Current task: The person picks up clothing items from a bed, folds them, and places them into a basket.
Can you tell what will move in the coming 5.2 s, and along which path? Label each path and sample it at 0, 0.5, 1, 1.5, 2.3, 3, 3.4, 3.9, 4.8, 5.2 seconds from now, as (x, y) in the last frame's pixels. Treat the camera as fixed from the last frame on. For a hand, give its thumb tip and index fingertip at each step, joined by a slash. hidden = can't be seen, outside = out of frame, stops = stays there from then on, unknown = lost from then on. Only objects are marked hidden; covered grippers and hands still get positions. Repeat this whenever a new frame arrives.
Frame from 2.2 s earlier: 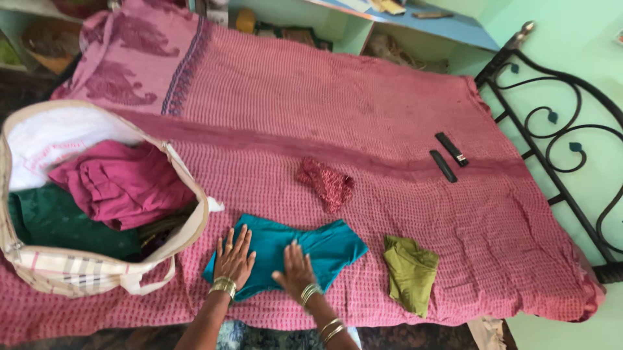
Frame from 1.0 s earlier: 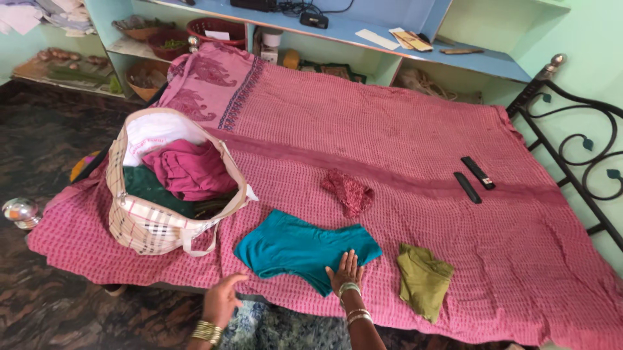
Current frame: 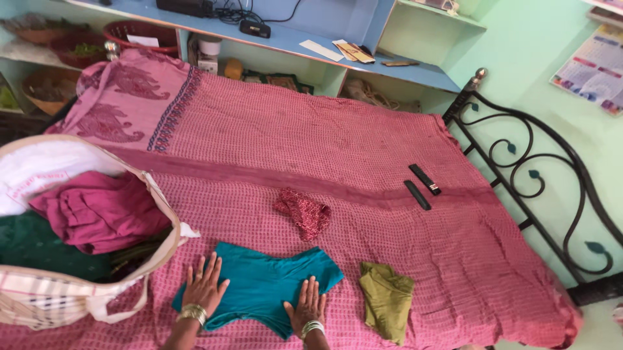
teal blouse: (261, 286) (261, 286) (261, 290) (272, 267) (261, 295) (244, 291) (251, 291) (249, 289) (227, 293) (227, 287)
left hand: (229, 282)/(220, 258) (220, 284)/(210, 261) (228, 273)/(221, 251) (239, 243)/(236, 234) (242, 337)/(255, 316) (265, 328)/(272, 312) (265, 325)/(267, 314) (231, 320)/(227, 300) (194, 292)/(216, 294) (214, 304)/(218, 301)
right hand: (284, 302)/(308, 280) (264, 292)/(281, 264) (308, 261)/(327, 238) (330, 249)/(337, 241) (329, 346)/(322, 339) (289, 267)/(295, 254) (276, 308)/(276, 287) (294, 281)/(319, 260) (222, 317)/(223, 294) (213, 330)/(211, 305)

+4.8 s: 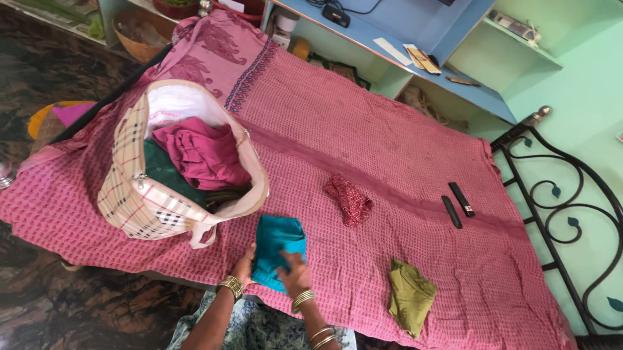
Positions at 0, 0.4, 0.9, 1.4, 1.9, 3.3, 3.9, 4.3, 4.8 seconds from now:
teal blouse: (280, 251) (278, 245) (278, 254) (282, 249) (279, 249) (283, 248) (301, 241) (301, 122) (173, 135)
beige plaid zip bag: (181, 161) (181, 161) (181, 161) (181, 161) (181, 161) (181, 161) (181, 161) (195, 168) (186, 165)
left hand: (256, 242)/(270, 249) (269, 256)/(270, 255) (270, 255)/(273, 253) (267, 250)/(267, 260) (267, 245)/(271, 250) (268, 248)/(270, 257) (282, 210)/(279, 211) (164, 169)/(166, 180) (191, 153)/(187, 155)
right hand: (276, 268)/(281, 251) (267, 277)/(268, 257) (273, 238)/(275, 217) (263, 288)/(268, 263) (269, 229)/(275, 208) (267, 282)/(273, 255) (312, 242)/(310, 234) (287, 145)/(292, 156) (187, 201)/(193, 194)

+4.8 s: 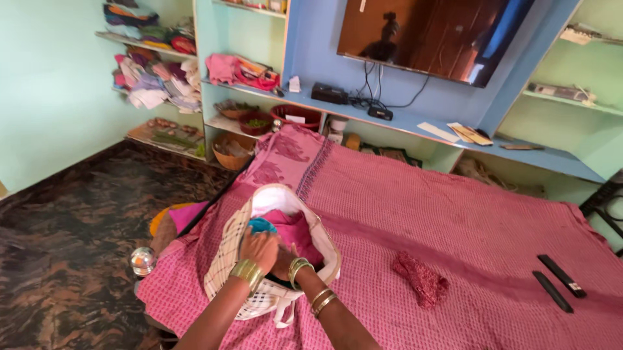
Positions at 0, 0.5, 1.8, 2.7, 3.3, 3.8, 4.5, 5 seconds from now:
teal blouse: (261, 228) (268, 252) stops
red patterned blouse: (421, 279) (421, 279) (435, 282) outside outside outside outside outside
left hand: (275, 243)/(271, 245) (285, 259)/(257, 247) outside/(354, 331) outside outside outside (365, 335)/(358, 326) outside
right hand: (269, 286)/(274, 280) (294, 291)/(294, 276) (418, 309)/(419, 293) outside outside outside outside outside

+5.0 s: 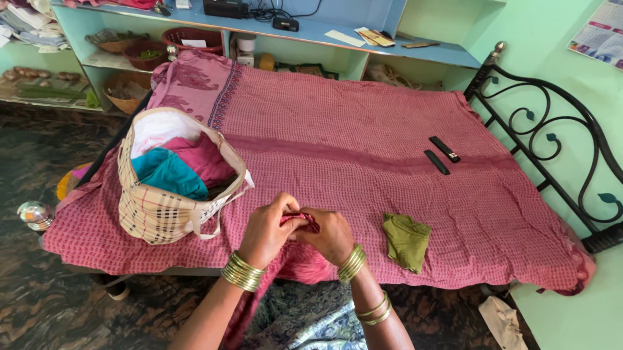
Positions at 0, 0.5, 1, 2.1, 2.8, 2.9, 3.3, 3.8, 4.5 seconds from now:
red patterned blouse: (295, 255) (309, 251) (299, 261) (305, 195) (309, 230) stops
left hand: (302, 219)/(293, 209) (300, 221)/(292, 215) (327, 268)/(330, 257) (250, 203)/(258, 189) (293, 247)/(287, 238) (296, 237)/(289, 223) (295, 235)/(284, 218) (292, 232)/(284, 215) (290, 230)/(283, 214)
right hand: (291, 234)/(299, 217) (329, 216)/(344, 204) (335, 236)/(334, 245) (357, 175)/(356, 175) (361, 234)/(378, 230) (354, 236)/(376, 227) (298, 242)/(306, 222) (357, 238)/(370, 225) (340, 215)/(351, 199)

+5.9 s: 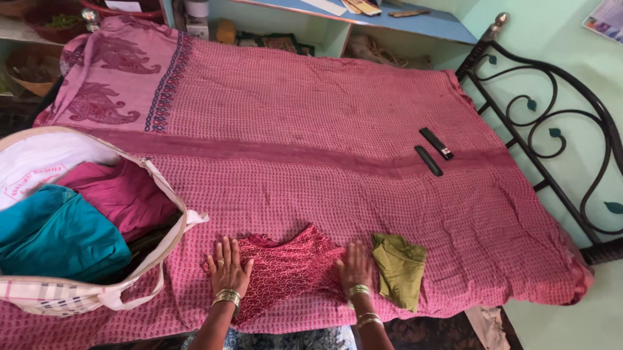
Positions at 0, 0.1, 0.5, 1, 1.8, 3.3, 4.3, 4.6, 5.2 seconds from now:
left hand: (251, 260)/(233, 239) (250, 258)/(231, 238) (276, 272)/(264, 252) (257, 278)/(243, 255) (275, 283)/(264, 259) (259, 280)/(244, 257) (261, 263)/(240, 246) (260, 263)/(239, 246) (255, 264)/(235, 245)
right hand: (335, 260)/(352, 240) (339, 257)/(358, 240) (280, 270)/(290, 246) (323, 273)/(338, 253) (276, 284)/(286, 261) (306, 284)/(317, 262) (300, 250)/(306, 229) (301, 239)/(313, 219) (303, 261)/(312, 239)

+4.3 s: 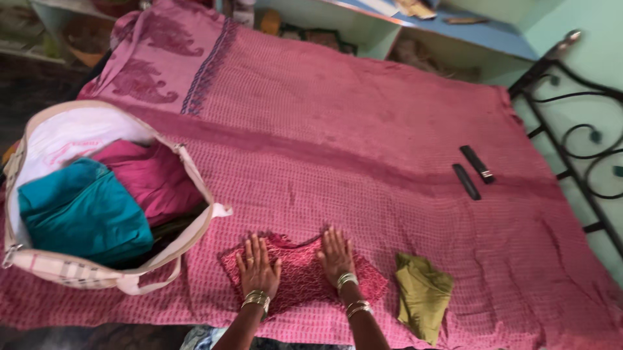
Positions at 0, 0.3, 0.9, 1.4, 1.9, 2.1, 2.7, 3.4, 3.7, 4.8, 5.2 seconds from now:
red patterned blouse: (300, 275) (300, 275) (300, 275) (300, 275) (300, 275) (300, 275) (300, 275) (300, 275) (300, 275) (298, 278) (323, 304)
left hand: (278, 260)/(260, 239) (277, 259)/(258, 239) (273, 260)/(255, 239) (273, 256)/(255, 235) (249, 273)/(231, 247) (286, 283)/(275, 257) (251, 265)/(235, 241) (266, 255)/(251, 232) (278, 278)/(274, 253) (256, 300)/(266, 287) (266, 277)/(275, 265)
right hand: (318, 252)/(326, 231) (321, 241)/(335, 222) (321, 264)/(332, 242) (279, 275)/(294, 251) (352, 292)/(372, 273) (298, 282)/(312, 257) (344, 277)/(360, 256) (317, 256)/(327, 236) (282, 274)/(291, 250) (359, 299)/(361, 290) (408, 285)/(407, 273)

